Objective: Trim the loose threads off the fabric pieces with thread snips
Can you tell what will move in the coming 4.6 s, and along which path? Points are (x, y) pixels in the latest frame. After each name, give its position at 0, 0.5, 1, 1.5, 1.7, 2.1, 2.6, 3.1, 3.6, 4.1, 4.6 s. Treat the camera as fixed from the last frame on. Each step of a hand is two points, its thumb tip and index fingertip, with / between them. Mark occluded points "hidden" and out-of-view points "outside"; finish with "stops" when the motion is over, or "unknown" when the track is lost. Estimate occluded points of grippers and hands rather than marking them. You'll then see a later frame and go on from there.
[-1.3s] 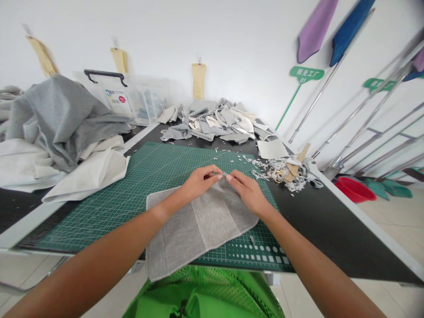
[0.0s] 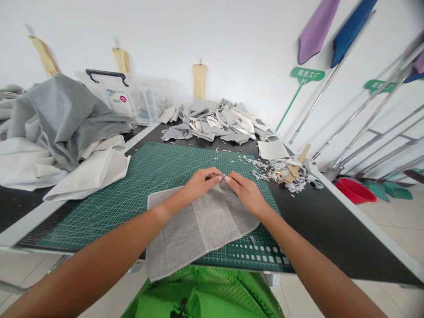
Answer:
grey patchwork fabric piece: (201, 223) (202, 224) (201, 224) (201, 224) (202, 223) (204, 224) (230, 193) (232, 176) (229, 170) (220, 167) (232, 188)
metal thread snips: (229, 178) (229, 178) (233, 179) (237, 179) (242, 176) (244, 174) (259, 170) (277, 164) (297, 158) (272, 164) (243, 180)
left hand: (222, 178)/(223, 180) (223, 178)/(223, 181) (223, 177)/(223, 180) (223, 179)/(223, 180) (223, 182)/(223, 184) (220, 183)/(218, 184) (200, 175)/(200, 176) (194, 149)/(195, 151) (185, 138)/(188, 140) (196, 146)/(199, 148) (226, 186)/(223, 186)

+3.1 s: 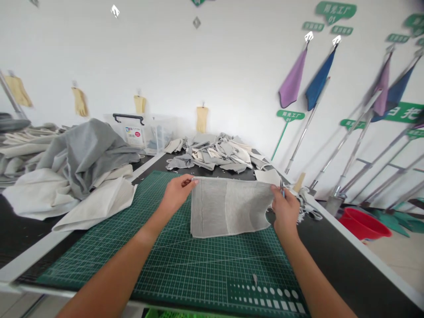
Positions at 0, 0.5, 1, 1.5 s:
grey patchwork fabric piece: (231, 206) (227, 201) (220, 198) (230, 219)
metal thread snips: (270, 195) (285, 190) (264, 196) (240, 210)
left hand: (197, 181)/(198, 182) (191, 173)/(192, 173) (200, 179)/(201, 180) (225, 217)/(223, 217)

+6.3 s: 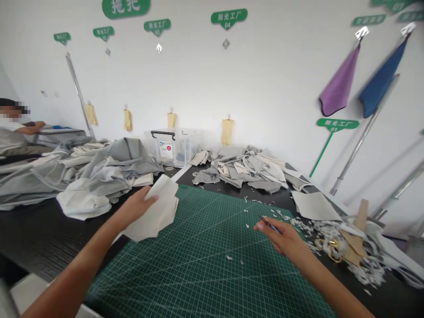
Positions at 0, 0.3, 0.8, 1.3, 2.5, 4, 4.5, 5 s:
white striped fabric piece: (156, 212) (235, 242) (246, 252) (254, 258) (252, 244) (282, 201) (249, 280) (231, 291)
metal thread snips: (270, 225) (274, 234) (276, 234) (279, 243) (296, 232) hidden (362, 201) (288, 225)
left hand: (159, 196)/(157, 193) (233, 214)/(231, 208) (234, 232)/(234, 218) (259, 288)/(252, 240) (214, 215)/(211, 218) (229, 179)/(232, 178) (219, 180)/(218, 179) (239, 206)/(244, 204)
right hand: (259, 223)/(256, 231) (267, 231)/(259, 236) (269, 236)/(274, 244) (275, 243)/(277, 245) (290, 230)/(289, 239) unknown

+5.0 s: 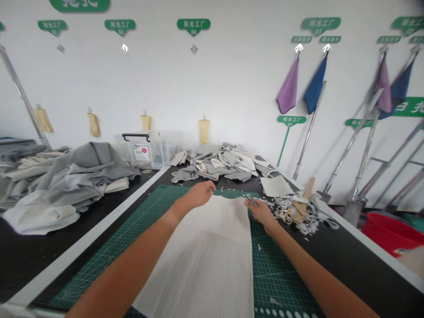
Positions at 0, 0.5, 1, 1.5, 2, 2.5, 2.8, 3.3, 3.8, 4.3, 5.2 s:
white striped fabric piece: (207, 261) (208, 266) (209, 265) (208, 265) (208, 266) (208, 265) (208, 264) (208, 264) (209, 264) (208, 264) (222, 264)
left hand: (211, 191)/(216, 189) (242, 203)/(242, 202) (243, 202)/(243, 203) (242, 202)/(243, 204) (242, 202)/(243, 205) (243, 204)/(244, 205) (242, 204)/(243, 206) (242, 204)/(243, 206) (242, 205)/(243, 206) (242, 202)/(243, 206) (199, 199)/(196, 201)
right hand: (246, 200)/(247, 205) (248, 203)/(248, 207) (249, 202)/(251, 211) (247, 203)/(251, 213) (247, 204)/(250, 212) (246, 204)/(249, 213) (246, 205)/(249, 214) (245, 205)/(249, 213) (245, 205)/(249, 213) (244, 207)/(245, 211) (254, 204)/(255, 207)

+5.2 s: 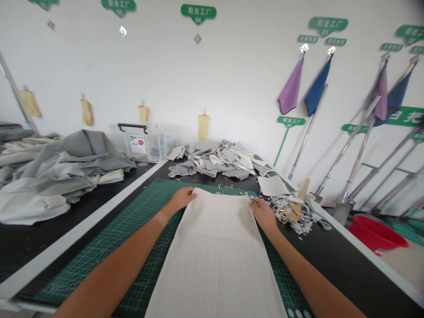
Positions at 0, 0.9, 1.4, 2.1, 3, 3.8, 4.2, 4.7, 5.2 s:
white striped fabric piece: (217, 261) (213, 269) (212, 272) (212, 269) (211, 269) (211, 268) (210, 268) (213, 260) (231, 221)
metal thread snips: (255, 203) (218, 199) (216, 199) (213, 198) (212, 199) (212, 199) (215, 200) (226, 189) (281, 152)
left hand: (196, 195)/(193, 197) (206, 197)/(208, 197) (207, 197)/(209, 199) (206, 195)/(208, 196) (207, 198)/(210, 199) (207, 198)/(209, 201) (207, 197)/(209, 199) (208, 204)/(208, 203) (191, 210)/(189, 212)
right hand: (252, 203)/(252, 205) (212, 197)/(212, 200) (212, 199)/(212, 203) (212, 196)/(214, 205) (211, 198)/(213, 206) (212, 197)/(213, 205) (210, 198)/(210, 200) (221, 186)/(220, 190) (270, 151)/(273, 156)

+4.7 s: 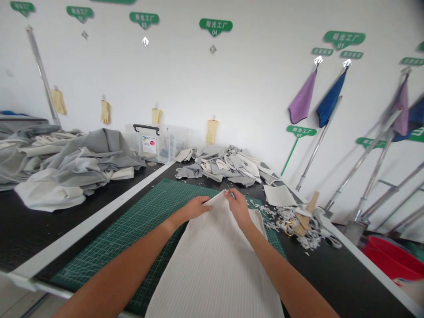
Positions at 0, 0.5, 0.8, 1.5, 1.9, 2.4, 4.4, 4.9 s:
white striped fabric piece: (215, 265) (237, 227) (244, 205) (247, 214) (243, 196) (245, 236) (121, 177) hidden
metal thread snips: (233, 194) (290, 163) (327, 163) (334, 174) (352, 165) (314, 172) (241, 192) (231, 200)
left hand: (213, 208)/(213, 207) (198, 212)/(196, 215) (189, 184)/(192, 189) (184, 171)/(185, 181) (178, 147)/(179, 156) (214, 165)/(217, 174) (136, 186)/(134, 184) unknown
right hand: (227, 192)/(226, 196) (279, 161)/(282, 165) (308, 161)/(313, 167) (314, 173)/(328, 184) (327, 167)/(346, 180) (293, 175)/(308, 189) (234, 193)/(232, 199) (225, 200)/(224, 207)

